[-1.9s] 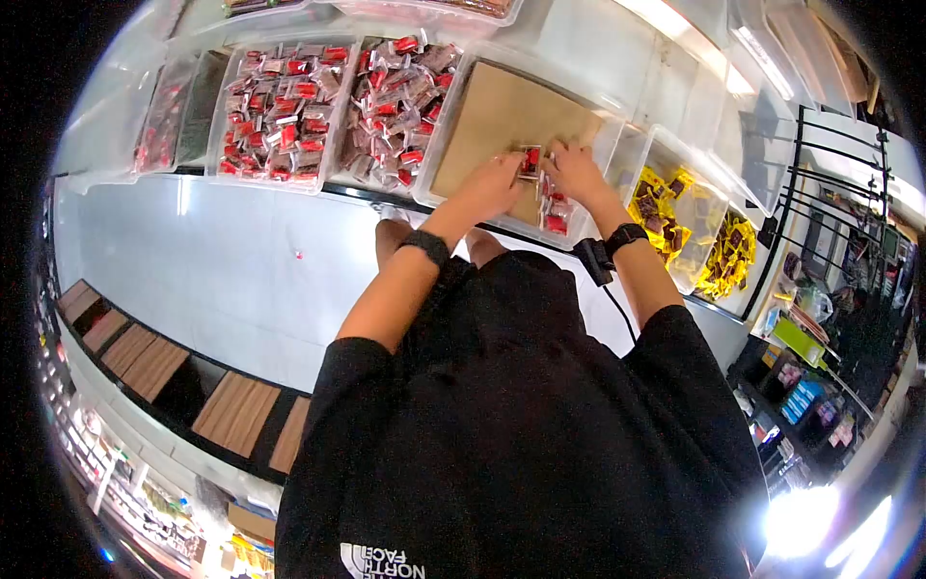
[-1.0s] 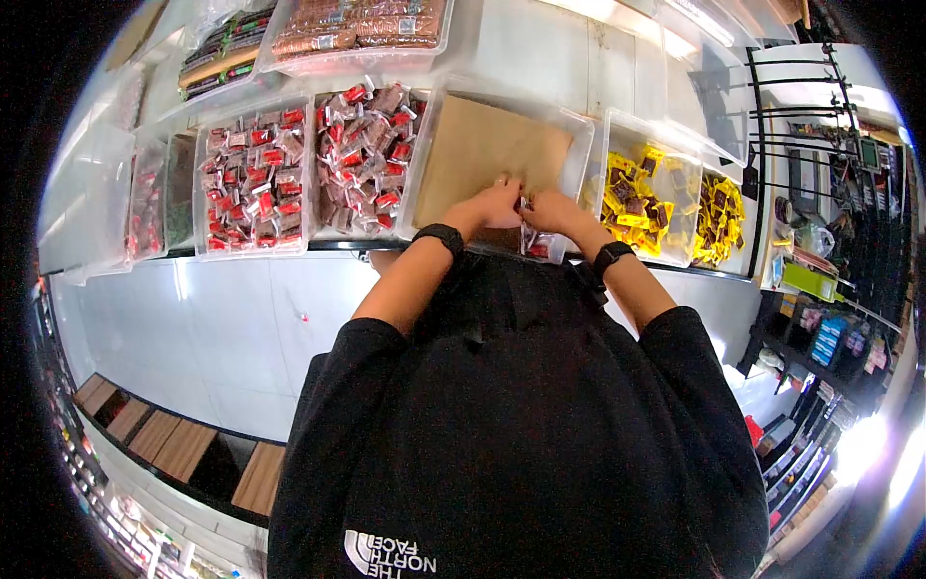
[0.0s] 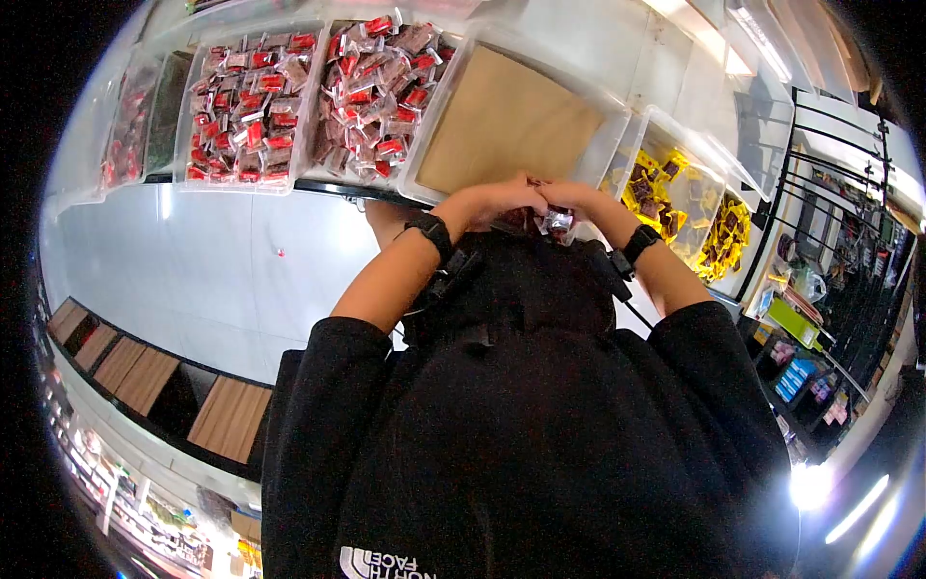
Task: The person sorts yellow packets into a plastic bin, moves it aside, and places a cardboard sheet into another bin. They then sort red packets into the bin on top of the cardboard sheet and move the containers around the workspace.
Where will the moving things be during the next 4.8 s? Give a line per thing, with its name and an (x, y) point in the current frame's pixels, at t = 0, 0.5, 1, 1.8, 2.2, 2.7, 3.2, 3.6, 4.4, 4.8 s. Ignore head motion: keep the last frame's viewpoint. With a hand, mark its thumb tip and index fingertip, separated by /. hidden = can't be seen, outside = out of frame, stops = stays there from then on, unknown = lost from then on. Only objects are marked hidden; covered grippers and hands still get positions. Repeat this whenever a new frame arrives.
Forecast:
brown cardboard sheet: (505, 127) (505, 127) (505, 127) (505, 127) (505, 127) (505, 127) (505, 127) (562, 118) (642, 113) (632, 115)
large handful of red packets: (538, 219) (524, 182) (390, 62) hidden hidden hidden hidden hidden hidden hidden
single red packet: hidden hidden (552, 221) (541, 218) (507, 125) hidden hidden hidden hidden hidden
left hand: (548, 210)/(539, 189) (518, 131)/(534, 149) (371, 49)/(385, 45) (452, 108)/(455, 94) (468, 115)/(467, 104) (386, 98)/(382, 83) (450, 174)/(439, 153) (450, 163)/(440, 146) (449, 155)/(449, 149) (423, 157)/(425, 142)
right hand: (526, 198)/(521, 196) (520, 125)/(512, 144) (414, 0)/(398, 15) (537, 217)/(546, 206) (473, 110)/(472, 101) (570, 104)/(580, 94) (567, 106)/(575, 93) (562, 108)/(575, 84) (584, 92)/(592, 83) (589, 80)/(601, 73)

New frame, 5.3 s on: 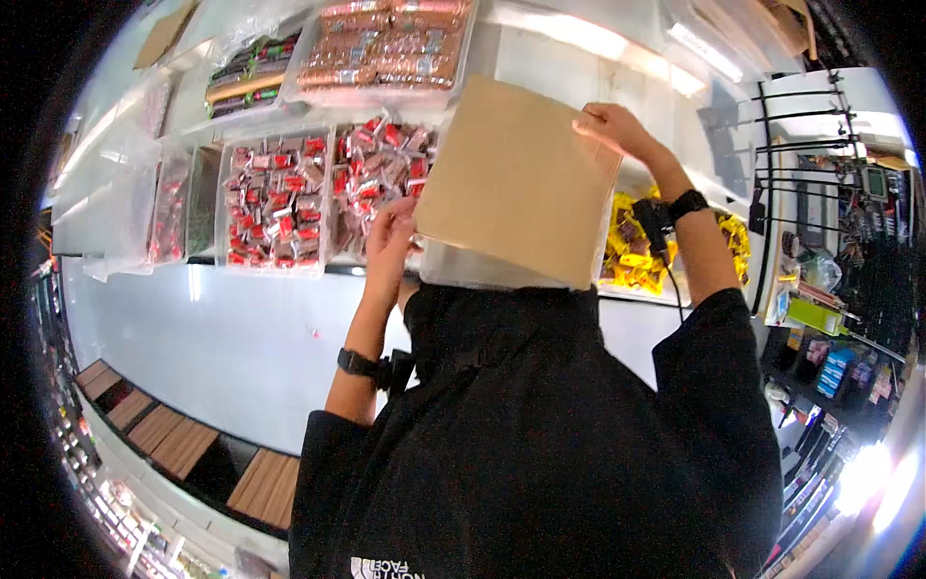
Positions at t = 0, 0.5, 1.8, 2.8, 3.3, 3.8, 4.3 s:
brown cardboard sheet: (521, 179) (568, 152) (594, 15) (597, 5) outside (608, 2) (608, 2)
left hand: (404, 225)/(405, 205) (409, 212)/(408, 193) (432, 270)/(421, 254) (431, 273)/(422, 258) (432, 271)/(421, 255) (431, 269)/(421, 254) (433, 266)/(427, 246)
right hand: (569, 131)/(585, 135) (668, 128)/(667, 139) (645, 21)/(654, 37) (602, 23)/(595, 0) (596, 7)/outside (582, 100)/(582, 108) (558, 256)/(560, 251)

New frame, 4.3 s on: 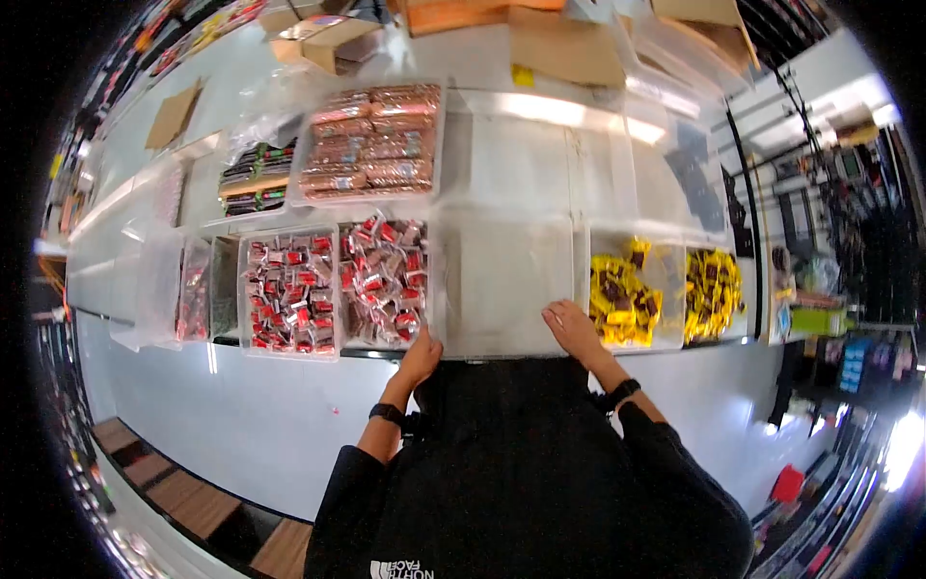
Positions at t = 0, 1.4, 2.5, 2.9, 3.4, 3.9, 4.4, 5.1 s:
clear plastic bin: (508, 285) (532, 281) (499, 290) (505, 287) (507, 282) stops
clear bin of red packets: (291, 291) (291, 291) (291, 291) (291, 291) (285, 300) (283, 299) (288, 293) (266, 342)
left hand: (438, 335)/(430, 317) (454, 319)/(453, 302) (435, 333)/(435, 318) (298, 367)/(307, 365) (301, 346)/(303, 343) (306, 347)/(313, 342) (239, 324)/(243, 327) (213, 378)/(220, 394)
right hand: (546, 311)/(549, 306) (620, 291)/(633, 268) (568, 315)/(579, 291) (568, 323)/(574, 312) (559, 312)/(572, 283) (373, 333)/(380, 327) (332, 301)/(347, 298) (327, 339)/(336, 332)

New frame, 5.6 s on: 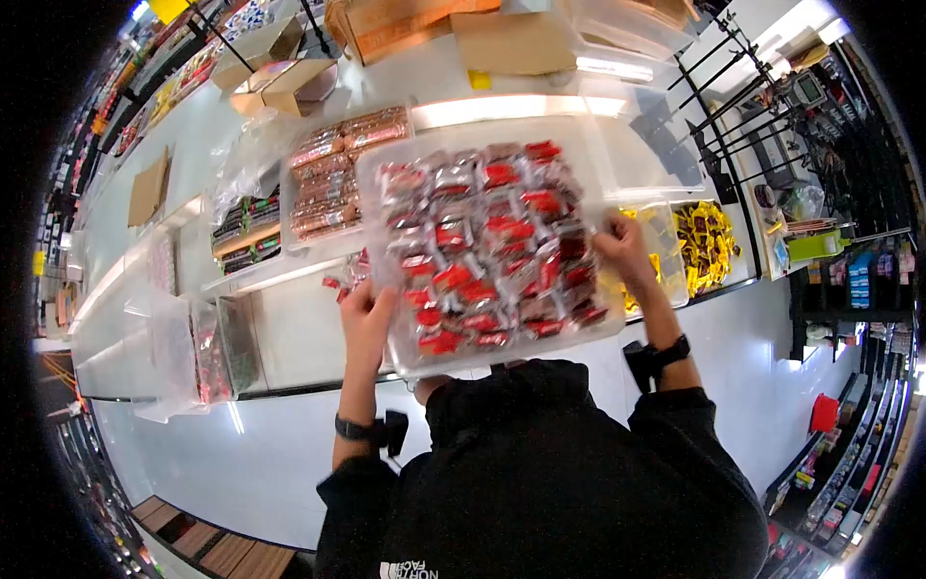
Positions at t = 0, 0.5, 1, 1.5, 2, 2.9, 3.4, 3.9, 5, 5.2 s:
clear bin of red packets: (489, 246) (502, 130) (496, 159) (494, 149) stops
small handful of red packets: hidden hidden hidden (501, 188) (489, 188) (501, 290) stops
small handful of red packets: hidden hidden hidden hidden hidden hidden (494, 190) (491, 190) (524, 282) hidden
left hand: (399, 270)/(393, 289) (439, 156)/(426, 169) (431, 169)/(421, 177) (495, 192)/(489, 168) (492, 188)/(487, 175) (476, 204)/(478, 191) (487, 192)/(479, 180) (490, 182)/(487, 182) (483, 191)/(471, 164) (479, 176)/(455, 151)
right hand: (602, 225)/(612, 232) (579, 137)/(588, 135) (567, 146)/(573, 142) (510, 188)/(513, 154) (503, 194)/(499, 167) (532, 232)/(534, 202) (496, 194)/(497, 168) (492, 197)/(490, 178) (492, 181)/(497, 154) (488, 175)/(501, 149)

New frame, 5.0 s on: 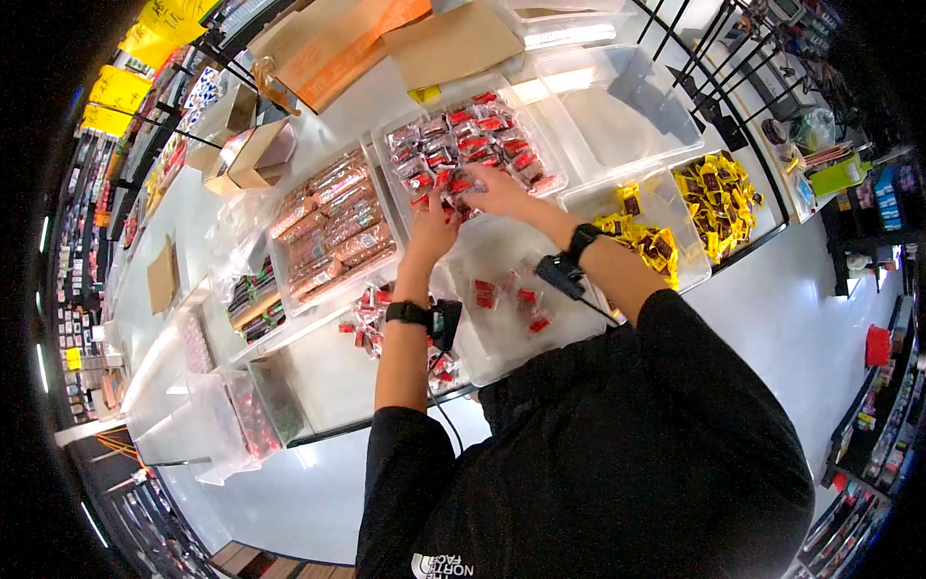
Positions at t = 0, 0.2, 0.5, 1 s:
left hand: (459, 210)/(440, 184) (450, 196)/(419, 177) (444, 185)/(420, 167) (442, 195)/(442, 179)

